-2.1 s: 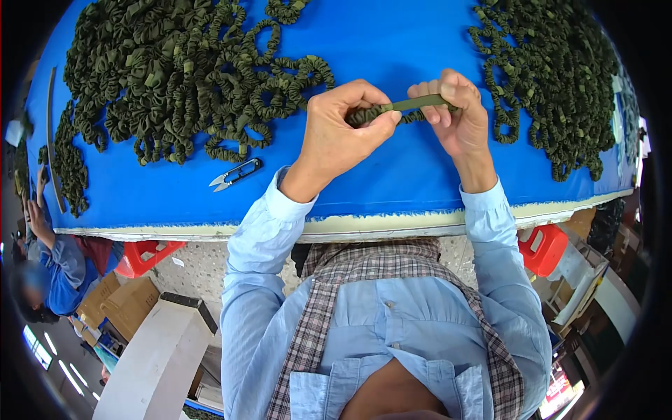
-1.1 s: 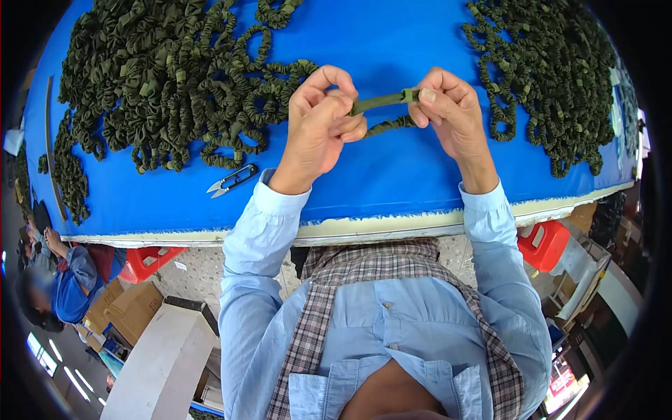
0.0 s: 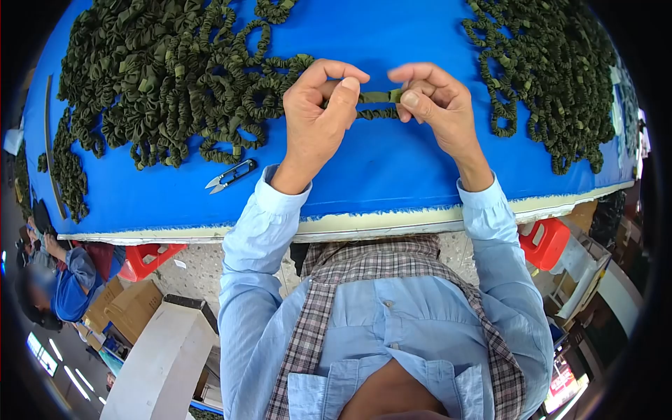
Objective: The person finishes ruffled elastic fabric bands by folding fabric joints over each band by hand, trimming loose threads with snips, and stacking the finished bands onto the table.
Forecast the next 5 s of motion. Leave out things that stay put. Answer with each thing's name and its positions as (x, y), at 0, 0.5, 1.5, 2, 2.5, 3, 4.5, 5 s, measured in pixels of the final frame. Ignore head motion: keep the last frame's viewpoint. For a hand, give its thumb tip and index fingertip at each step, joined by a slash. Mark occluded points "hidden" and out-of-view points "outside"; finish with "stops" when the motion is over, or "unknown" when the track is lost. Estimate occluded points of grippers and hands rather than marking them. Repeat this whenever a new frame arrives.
left hand: (355, 82)/(367, 82) (389, 115)/(382, 99) (369, 106)/(370, 96) (372, 101)/(369, 98) (380, 110)/(376, 104) (380, 109)/(377, 96) (383, 108)/(382, 96) (373, 108)/(374, 91)
right hand: (404, 97)/(394, 79) (392, 97)/(385, 71) (414, 90)/(404, 85) (406, 90)/(395, 77) (429, 82)/(424, 63) (417, 93)/(413, 93) (390, 94)/(388, 98) (408, 79)/(399, 90)

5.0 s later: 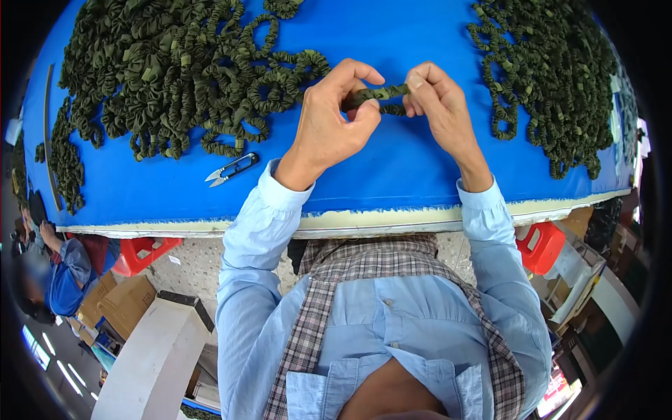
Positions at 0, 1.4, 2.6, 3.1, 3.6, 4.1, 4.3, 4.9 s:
olive green ruffled elastic band: hidden hidden hidden hidden outside outside outside (356, 38)
left hand: (380, 105)/(381, 89) (377, 106)/(383, 89) (389, 107)/(388, 95) (385, 104)/(378, 96) (390, 102)/(385, 94) (421, 173)/(414, 113) (445, 252)/(464, 215) (321, 81)/(322, 56)
right hand: (415, 78)/(405, 89) (420, 80)/(415, 93) (410, 93)/(408, 93) (417, 91)/(417, 89) (406, 86)/(407, 84) (532, 53)/(542, 46) (379, 8)/outside (367, 47)/(360, 39)

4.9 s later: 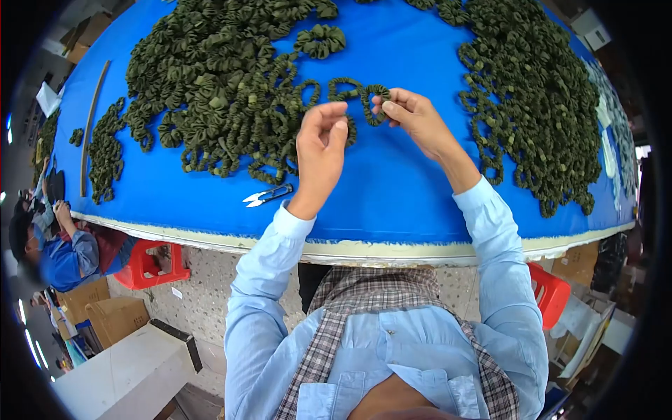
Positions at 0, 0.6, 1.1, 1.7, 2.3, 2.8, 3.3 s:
olive green ruffled elastic band: (375, 104) (401, 141) (398, 149) (407, 156) (396, 157) (395, 159) (394, 162)
left hand: (351, 128)/(353, 112) (389, 143)/(386, 123) (391, 143)/(391, 128) (398, 142)/(407, 130) (408, 152)/(410, 142) (410, 162)/(406, 149) (409, 167)/(408, 153)
right hand: (382, 109)/(378, 104) (421, 144)/(416, 127) (415, 150)/(413, 142) (414, 153)/(416, 142) (421, 144)/(418, 136) (415, 148)/(415, 135) (413, 151)/(414, 136)

